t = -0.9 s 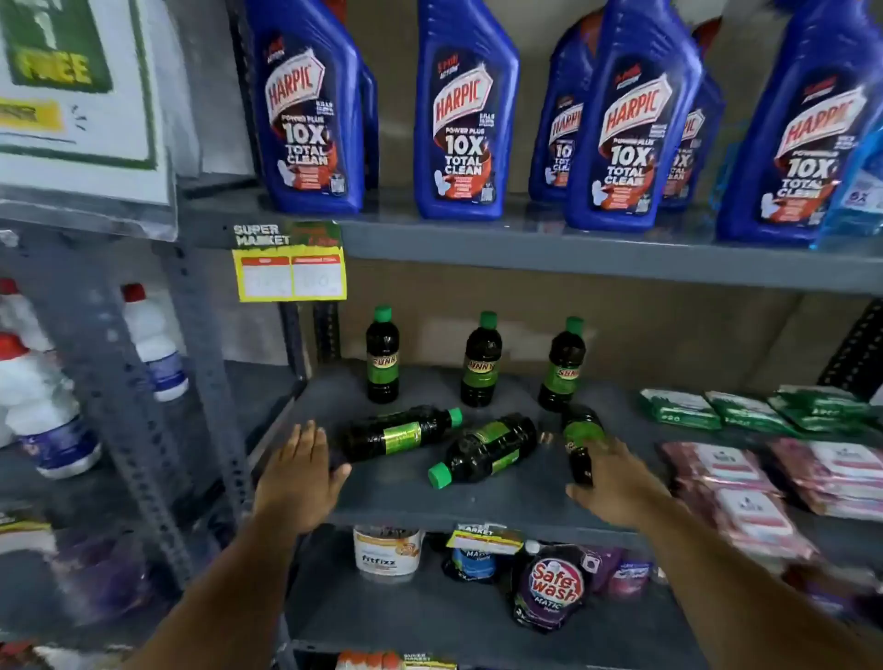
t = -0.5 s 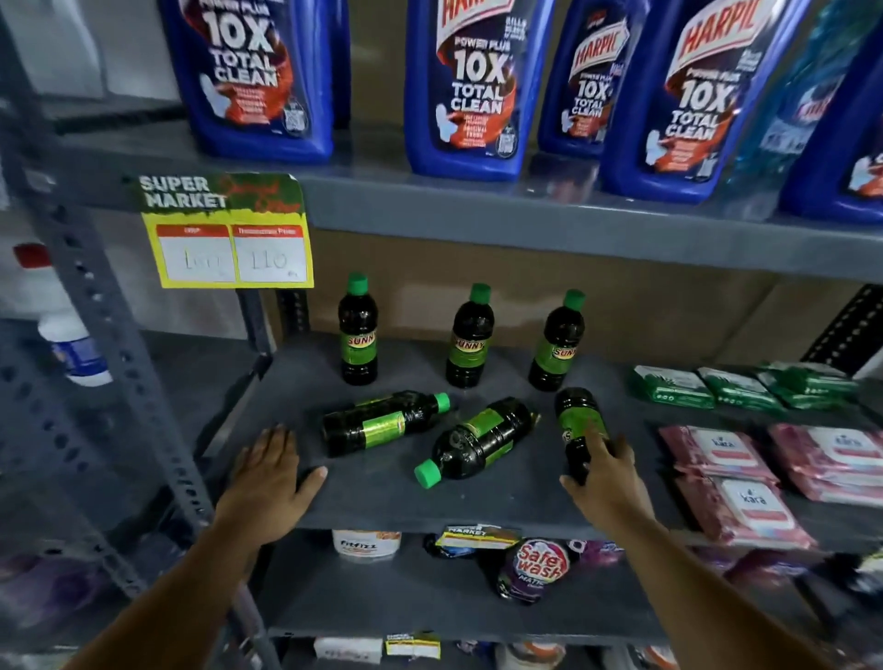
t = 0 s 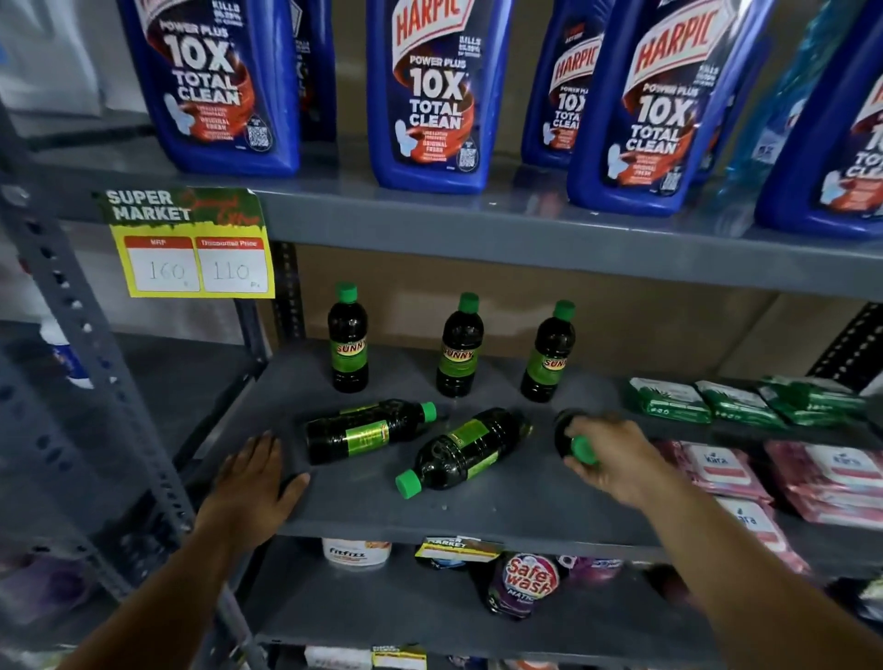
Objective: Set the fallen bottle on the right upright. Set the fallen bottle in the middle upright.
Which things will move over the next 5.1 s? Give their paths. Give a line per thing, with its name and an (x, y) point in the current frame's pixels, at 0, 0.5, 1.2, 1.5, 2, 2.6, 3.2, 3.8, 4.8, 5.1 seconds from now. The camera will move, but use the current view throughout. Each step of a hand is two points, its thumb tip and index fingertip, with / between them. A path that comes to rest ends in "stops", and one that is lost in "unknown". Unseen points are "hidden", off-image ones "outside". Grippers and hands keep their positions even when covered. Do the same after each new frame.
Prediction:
dark Sunny bottle with green cap: (575, 439) (554, 407) (565, 412) stops
dark Sunny bottle with green cap: (465, 450) (465, 450) (465, 450) (465, 450) (465, 450) (453, 433) (471, 405) (472, 401) (464, 402) (464, 402)
dark Sunny bottle with green cap: (366, 431) (366, 431) (366, 431) (366, 431) (366, 431) (366, 431) (366, 431) (366, 431) (366, 429) (344, 401)
right hand: (565, 432)/(573, 429) (554, 365)/(569, 361) (538, 395)/(582, 380) (551, 407)/(597, 376) (513, 440)/(534, 394) (452, 457)/(446, 401) (445, 418)/(494, 380) (448, 426)/(499, 382) (361, 398)/(383, 415) (330, 393)/(377, 371)

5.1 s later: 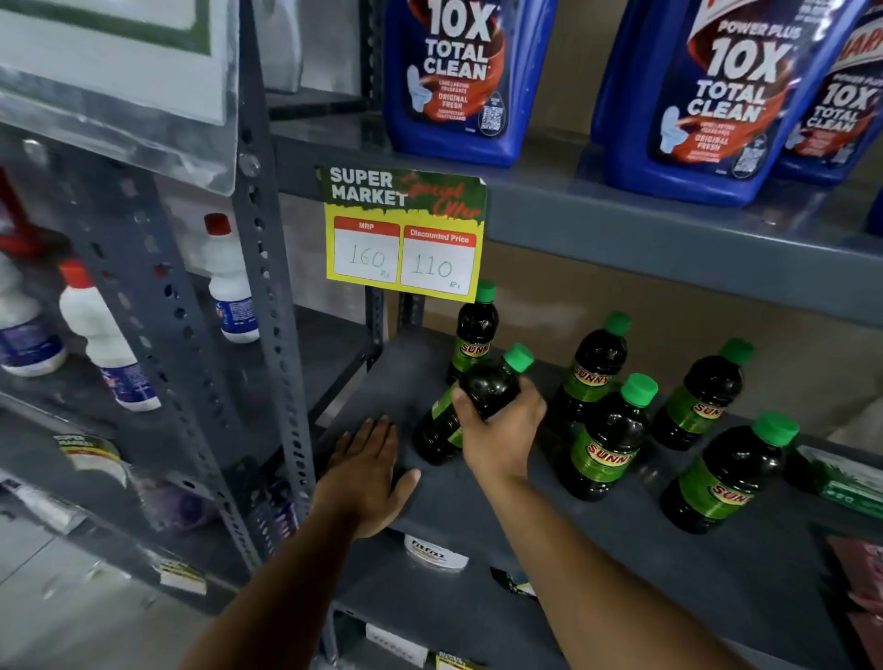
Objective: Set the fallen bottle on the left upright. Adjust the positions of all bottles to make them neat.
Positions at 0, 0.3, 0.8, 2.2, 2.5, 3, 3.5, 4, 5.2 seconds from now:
dark Sunny bottle with green cap: (727, 475) (727, 475) (727, 475) (727, 475) (727, 475) (727, 475) (727, 475) (727, 475) (763, 545)
dark Sunny bottle with green cap: (607, 439) (607, 439) (607, 439) (607, 439) (607, 439) (606, 436) (602, 485) (601, 493) (601, 493)
dark Sunny bottle with green cap: (469, 406) (463, 408) (470, 408) (450, 448) stops
right hand: (458, 396)/(507, 381) (442, 432)/(488, 364) (441, 440)/(476, 382) (426, 503)/(454, 454) (423, 523)/(479, 440) (570, 475)/(629, 440) (560, 533)/(602, 498) (645, 535)/(710, 523) (693, 580)/(734, 568)

